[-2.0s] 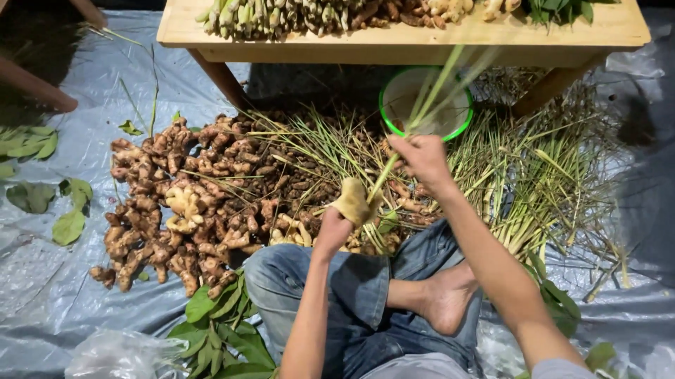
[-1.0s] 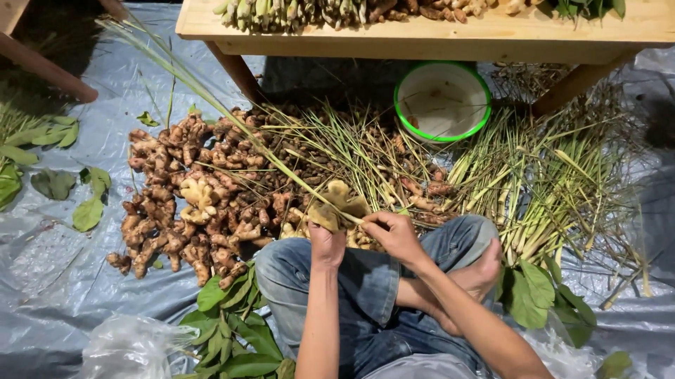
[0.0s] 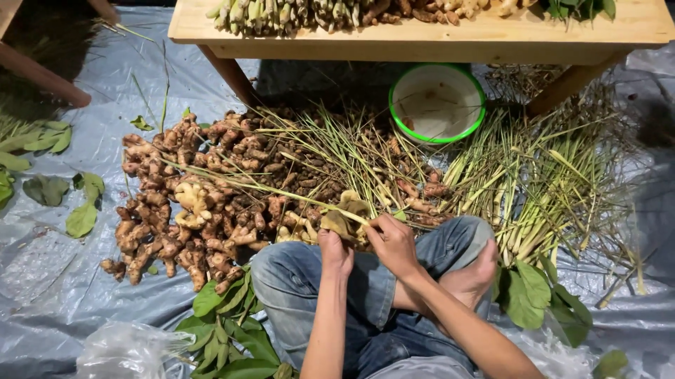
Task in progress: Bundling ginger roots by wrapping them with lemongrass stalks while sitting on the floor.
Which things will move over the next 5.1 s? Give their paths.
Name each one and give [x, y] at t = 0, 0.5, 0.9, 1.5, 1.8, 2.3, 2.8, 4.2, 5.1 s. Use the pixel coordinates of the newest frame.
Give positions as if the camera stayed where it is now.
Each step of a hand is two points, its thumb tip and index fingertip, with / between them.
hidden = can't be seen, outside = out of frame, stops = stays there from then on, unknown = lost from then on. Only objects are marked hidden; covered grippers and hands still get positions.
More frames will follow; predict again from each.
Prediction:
long green lemongrass stalk: [274, 191] [287, 186] [290, 163] [300, 183] [303, 189] [309, 194] [319, 185] [333, 169] [301, 193]
yellowish-brown wiping cloth: [346, 218] [355, 227] [350, 224] [333, 214] [334, 211] [337, 209] [359, 222] [361, 222] [312, 195]
left hand: [340, 216]/[341, 216] [355, 225]/[352, 226] [350, 226]/[345, 227] [330, 212]/[327, 210] [332, 211]/[326, 204] [334, 212]/[326, 200] [359, 219]/[354, 209] [365, 224]/[363, 213] [297, 188]/[305, 185]
right hand: [365, 227]/[367, 225] [361, 231]/[362, 229] [363, 232]/[362, 231] [373, 231]/[368, 232] [373, 233]/[370, 236] [377, 234]/[375, 242] [376, 230]/[371, 237] [376, 234]/[374, 235] [395, 250]/[390, 248]

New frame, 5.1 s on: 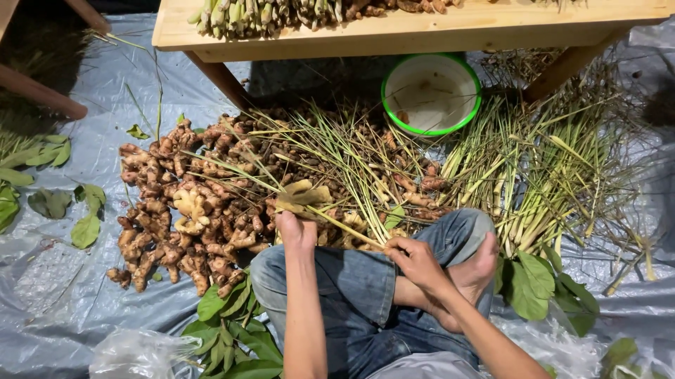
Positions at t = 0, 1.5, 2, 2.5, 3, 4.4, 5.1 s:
long green lemongrass stalk: [290, 198] [308, 176] [290, 180] [302, 182] [299, 172] outside hidden
yellowish-brown wiping cloth: [302, 199] [366, 217] [343, 222] [356, 220] [346, 230] [315, 209] [316, 229]
left hand: [286, 193]/[294, 189] [358, 219]/[352, 209] [346, 226]/[334, 207] [361, 225]/[364, 234] [356, 222]/[359, 221] [311, 214]/[319, 217] [302, 225]/[315, 227]
right hand: [388, 251]/[383, 250] [374, 223]/[376, 227] [386, 225]/[378, 219] [374, 229]/[368, 220] [376, 228]/[374, 223] outside [385, 28]/[380, 13]

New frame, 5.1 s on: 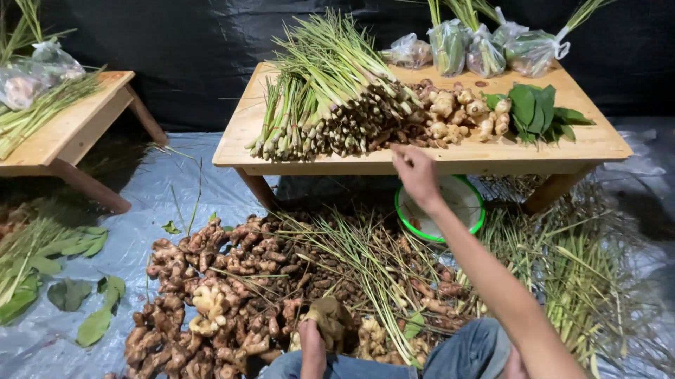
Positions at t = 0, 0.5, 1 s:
right hand: [393, 157]/[389, 148] [427, 271]/[423, 263] [478, 316]/[474, 305]

